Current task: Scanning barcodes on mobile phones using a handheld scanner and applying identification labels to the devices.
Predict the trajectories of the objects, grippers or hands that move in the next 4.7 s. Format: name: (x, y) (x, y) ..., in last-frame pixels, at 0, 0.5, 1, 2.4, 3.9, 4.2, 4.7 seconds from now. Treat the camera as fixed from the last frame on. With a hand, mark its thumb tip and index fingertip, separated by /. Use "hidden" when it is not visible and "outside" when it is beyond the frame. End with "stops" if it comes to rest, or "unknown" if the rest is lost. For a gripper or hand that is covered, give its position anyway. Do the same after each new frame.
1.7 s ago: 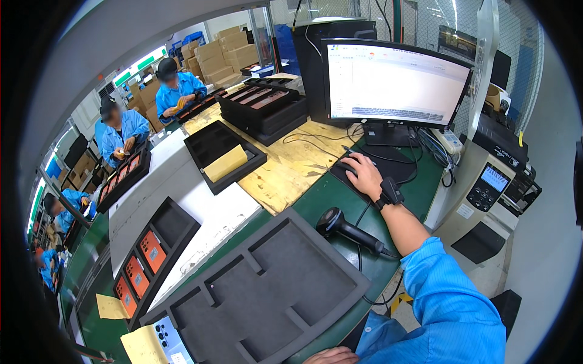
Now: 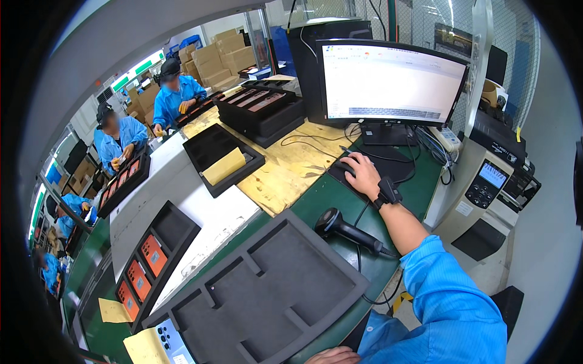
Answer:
black handheld barcode scanner: (349, 231) (349, 231) (349, 231) outside (347, 282) hidden (385, 210)
black foam tray with blue phone: (268, 293) (268, 293) (268, 293) (272, 272) (260, 290) (263, 287) (266, 280)
light blue smartphone: (175, 349) (175, 349) (175, 349) (210, 332) (200, 344) stops
black foam tray with four orange phones: hidden hidden hidden (312, 305) (297, 321) (294, 323) (297, 310)
left hand: outside/(359, 361) outside/(359, 360) outside/(359, 358) outside outside outside outside

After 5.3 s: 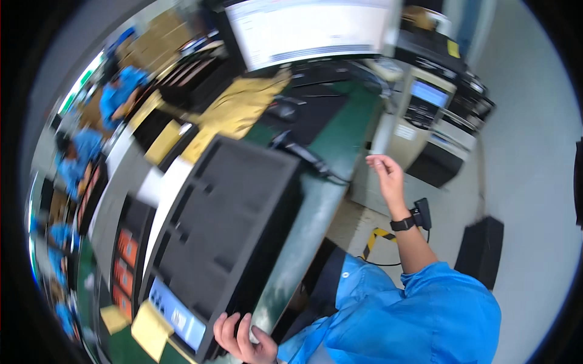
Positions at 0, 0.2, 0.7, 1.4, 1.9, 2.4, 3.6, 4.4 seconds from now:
white printed label: hidden hidden hidden hidden (456, 132) (461, 139) (171, 283) hidden
left hand: (251, 328)/(246, 317) (252, 302)/(248, 288) (247, 296)/(236, 280) (252, 289)/(248, 272) (244, 306)/(248, 292) (228, 317)/(226, 299) (163, 323)/(173, 322) outside/(194, 359)
right hand: (375, 160)/(369, 159) (420, 160)/(413, 159) (420, 158)/(413, 156) (419, 163)/(418, 161) (443, 135)/(438, 133) (442, 156)/(441, 144) (176, 281)/(195, 279) (249, 287)/(238, 271)

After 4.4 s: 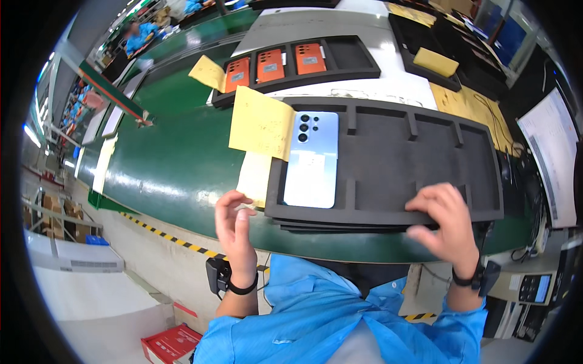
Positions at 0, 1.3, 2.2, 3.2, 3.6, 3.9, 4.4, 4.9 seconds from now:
black foam tray with blue phone: (387, 162) (255, 39) (312, 50) (317, 48) stops
light blue smartphone: (312, 159) (168, 80) (246, 56) (256, 51) stops
left hand: (242, 211)/(243, 192) (156, 111)/(164, 103) (247, 84)/(250, 64) (400, 255)/(416, 251) (401, 261)/(413, 255) stops
right hand: (408, 227)/(419, 208) (383, 255)/(376, 252) (374, 256)/(371, 250) (491, 169)/(498, 159) stops

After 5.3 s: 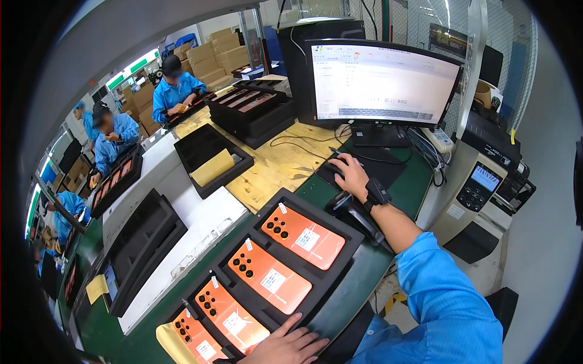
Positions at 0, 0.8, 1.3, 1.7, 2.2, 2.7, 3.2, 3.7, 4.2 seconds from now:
left hand: (318, 355)/(326, 339) (336, 320)/(335, 317) (292, 347)/(279, 335) outside outside stops
right hand: (337, 176)/(332, 162) (354, 158)/(347, 144) (344, 166)/(337, 148) (343, 174)/(338, 158) (340, 177)/(338, 159) (342, 176)/(342, 158) (343, 176)/(343, 156) (342, 177)/(337, 162) (342, 177)/(338, 161)

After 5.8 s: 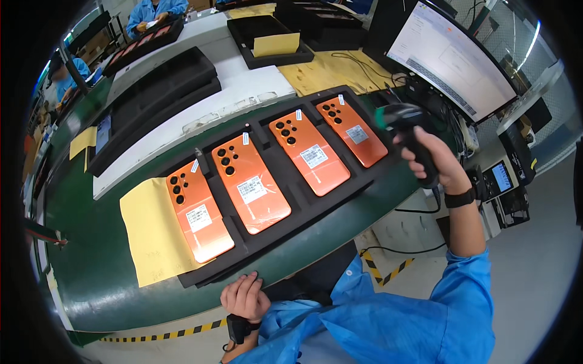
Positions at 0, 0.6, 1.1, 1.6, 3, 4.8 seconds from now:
black handheld barcode scanner: (412, 139) (412, 124) (389, 144) stops
left hand: (251, 288)/(259, 280) (337, 261)/(350, 248) (336, 257)/(353, 247) (337, 255)/(352, 246) (341, 258)/(357, 247) (336, 260)/(352, 249)
right hand: (418, 127)/(400, 139) (415, 115)/(405, 125) (384, 109)/(388, 96) (384, 108)/(387, 95) (383, 110)/(390, 94) (381, 108)/(382, 95)

